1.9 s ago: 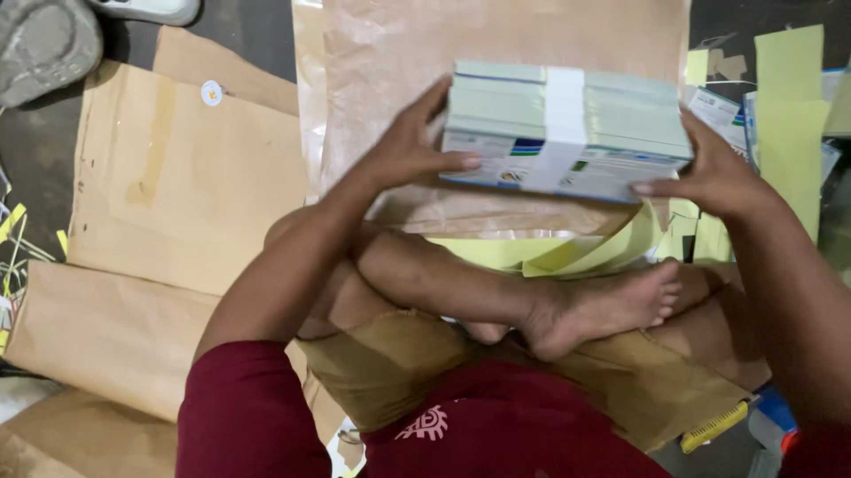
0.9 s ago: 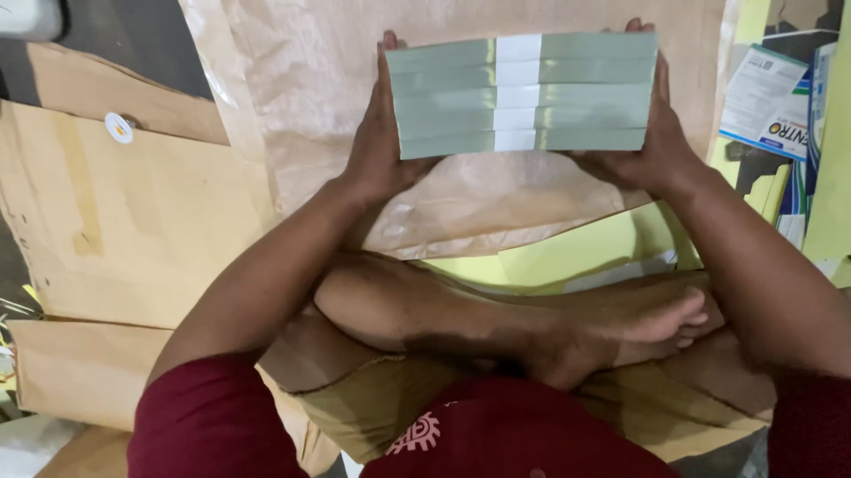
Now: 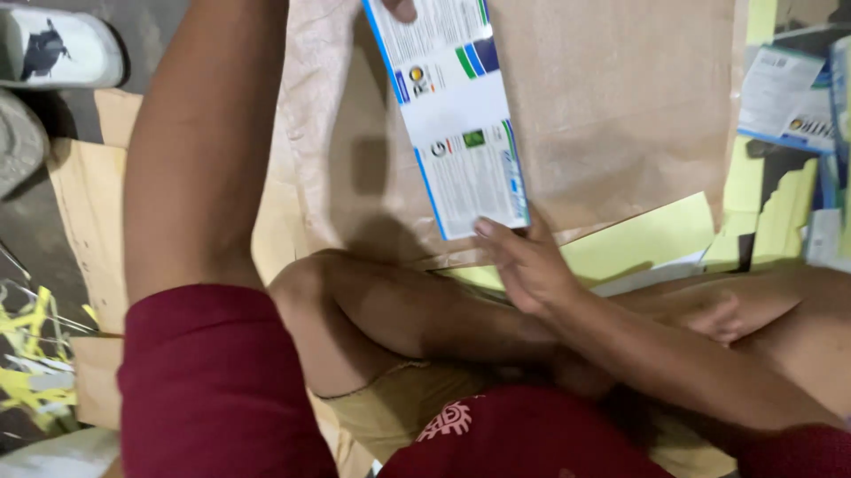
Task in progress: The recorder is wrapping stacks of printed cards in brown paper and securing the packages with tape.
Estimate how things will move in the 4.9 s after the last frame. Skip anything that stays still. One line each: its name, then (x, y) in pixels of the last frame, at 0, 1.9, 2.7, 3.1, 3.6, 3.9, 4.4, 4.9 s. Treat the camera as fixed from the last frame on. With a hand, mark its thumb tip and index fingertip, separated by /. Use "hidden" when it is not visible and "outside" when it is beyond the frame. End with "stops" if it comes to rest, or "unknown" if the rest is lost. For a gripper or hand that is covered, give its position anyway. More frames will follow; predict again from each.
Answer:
banded stack of printed cards: (449, 113) (483, 204) (465, 176) (505, 127) (637, 350) stops
left hand: (385, 85)/outside (413, 140)/(424, 137) (396, 138)/(437, 115) (421, 167)/(447, 115) (847, 352)/outside outside outside outside
right hand: (480, 230)/(487, 194) (494, 220)/(480, 199) (540, 178)/(555, 140) (528, 173)/(536, 126) outside (809, 346)/(812, 344) (810, 340)/(821, 339) (808, 337)/(817, 337)

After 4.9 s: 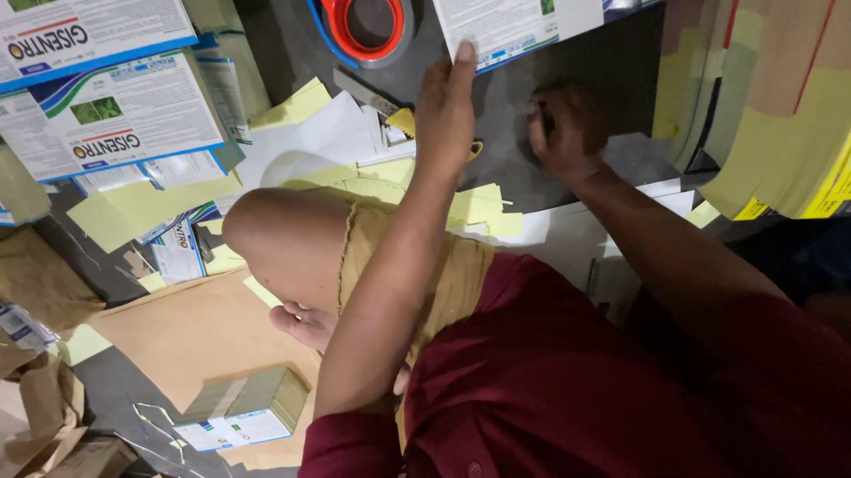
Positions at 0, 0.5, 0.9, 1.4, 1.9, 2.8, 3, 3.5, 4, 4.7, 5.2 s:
banded stack of printed cards: (552, 27) (509, 22) (460, 9) (390, 82) (526, 163) (634, 170) (604, 452) outside outside outside outside
left hand: (464, 49)/(465, 55) (456, 36)/(463, 62) (471, 94)/(459, 97) (467, 104)/(451, 80) (463, 33)/outside (449, 103)/(448, 69) (458, 190)/(461, 135) outside/(305, 409) outside/(211, 407) (231, 285)/(117, 287) (213, 281)/(97, 309)
right hand: (536, 109)/(539, 100) (527, 116)/(529, 104) (517, 139)/(520, 121) (510, 173)/(516, 153) (521, 147)/(523, 135) (500, 147)/(503, 138) (545, 155)/(554, 125) (564, 142)/(487, 119) (280, 250)/(235, 183) (282, 145)/(178, 75) (257, 170)/(171, 118)

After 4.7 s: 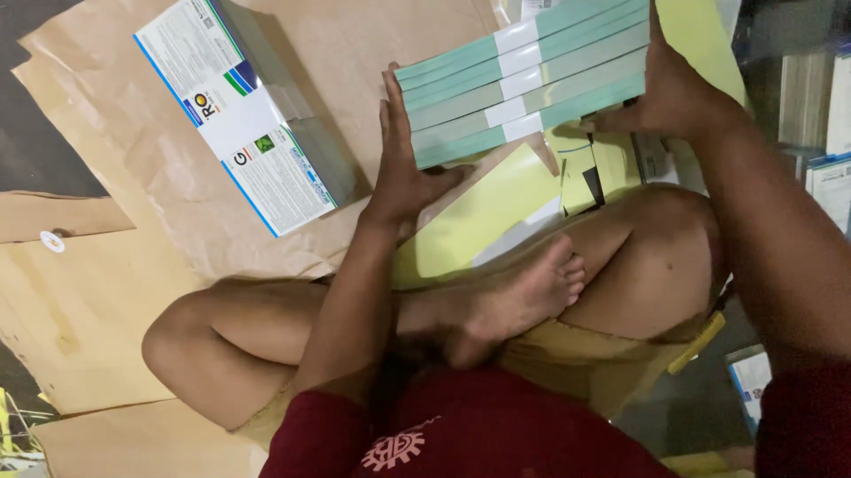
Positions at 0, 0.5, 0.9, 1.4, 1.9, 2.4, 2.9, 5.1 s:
banded stack of printed cards: (242, 117) (242, 117) (242, 117) (242, 117) (242, 117) (242, 117) (242, 117) (335, 163)
banded stack of printed cards: (523, 77) (518, 87) (501, 77) (509, 83) (528, 74) (401, 67) (365, 79) (417, 141)
left hand: (470, 173)/(388, 67) (468, 158)/(378, 75) (454, 149)/(380, 77) (452, 150)/(378, 72) (461, 183)/(383, 104) (424, 190)/(406, 164) (399, 177)/(401, 166) unknown
right hand: (600, 127)/(619, 5) (580, 126)/(605, 34) (572, 110)/(589, 16) (580, 115)/(591, 21) (609, 107)/outside outside (353, 0)/outside (463, 151)/(433, 150)

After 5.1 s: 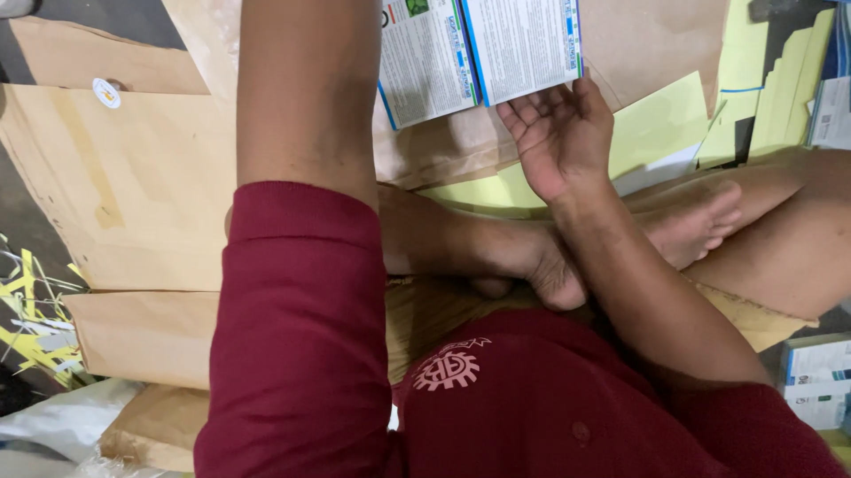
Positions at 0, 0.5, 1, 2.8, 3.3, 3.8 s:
banded stack of printed cards: (423, 56) (432, 26) outside (407, 12) outside outside
banded stack of printed cards: (528, 46) (540, 15) outside outside outside outside
brown wrapping paper sheet: (519, 86) (519, 86) (519, 86) (519, 86) (519, 86) outside
right hand: (585, 74)/(543, 64) (610, 86)/(559, 85) outside (526, 56)/outside outside outside

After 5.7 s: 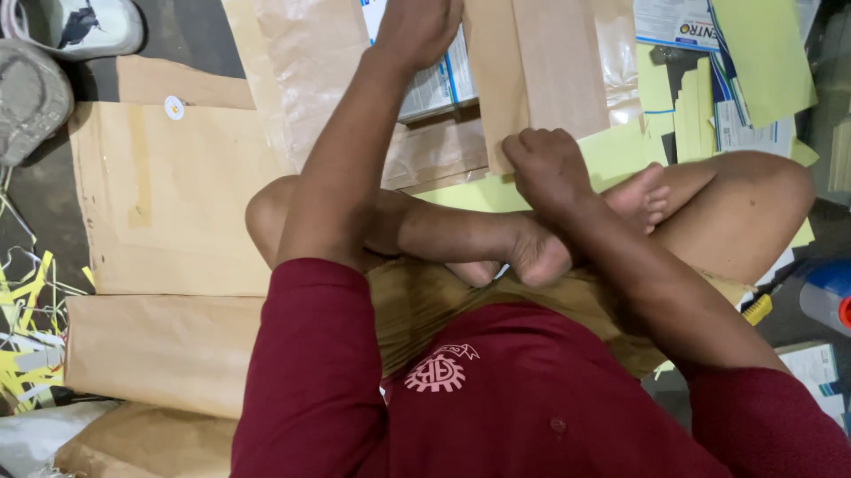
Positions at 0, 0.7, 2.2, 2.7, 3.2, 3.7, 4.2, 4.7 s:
banded stack of printed cards: (419, 82) outside stops
brown wrapping paper sheet: (485, 86) (466, 17) (418, 50) (449, 43) (452, 37) (450, 1) outside outside
long yellow paper sheet: (766, 56) (766, 56) (766, 56) (766, 56) (766, 56) (766, 56) (766, 56) outside
left hand: (464, 4)/(454, 6) (468, 19)/outside (290, 84)/(282, 86) (440, 49)/(435, 48) (443, 69)/(437, 71) (459, 15)/outside (488, 38)/outside (488, 45)/outside
right hand: (522, 169)/(518, 154) (466, 48)/outside (465, 35)/outside (469, 35)/outside (439, 40)/outside outside outside (700, 2)/outside

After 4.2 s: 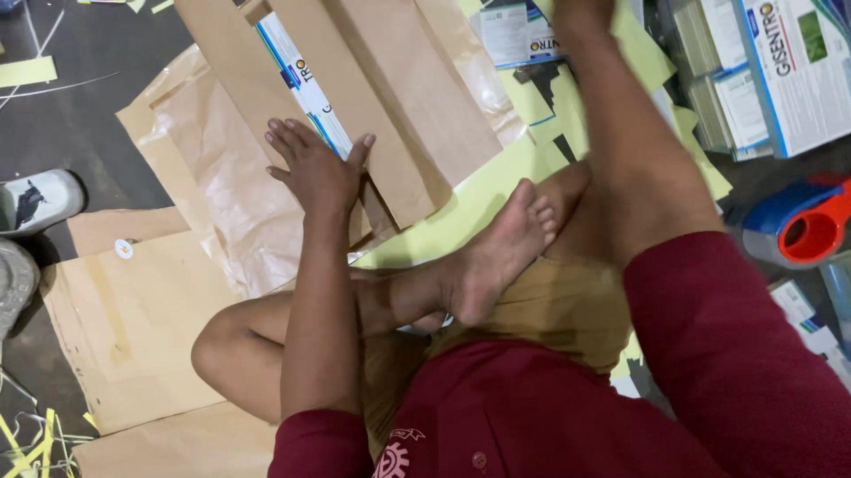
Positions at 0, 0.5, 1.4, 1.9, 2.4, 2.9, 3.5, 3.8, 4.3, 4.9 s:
brown wrapping paper sheet: (326, 100) (328, 99) (329, 113) (324, 140) (323, 157) (327, 158) (335, 163) (332, 160) (322, 151) (332, 149)
long yellow paper sheet: (632, 53) (566, 14) (552, 43) (279, 138) (294, 146) (280, 146) (287, 176) (297, 162) (281, 157) (295, 156)
left hand: (372, 140)/(285, 124) (375, 143)/(288, 124) (370, 142)/(282, 127) (349, 149)/(284, 125) (297, 147)/(287, 134) (296, 149)/(287, 136) (323, 150)/(302, 144) (324, 158)/(293, 142) (315, 159)/(289, 144) (330, 149)/(298, 136)
right hand: outside/(563, 7) (562, 38)/outside outside (336, 74)/(326, 64) (336, 89)/(337, 75) (324, 86)/(345, 87) (325, 99)/(326, 83) (331, 63)/(334, 64) (313, 77)/(328, 75) (325, 75)/(338, 68)

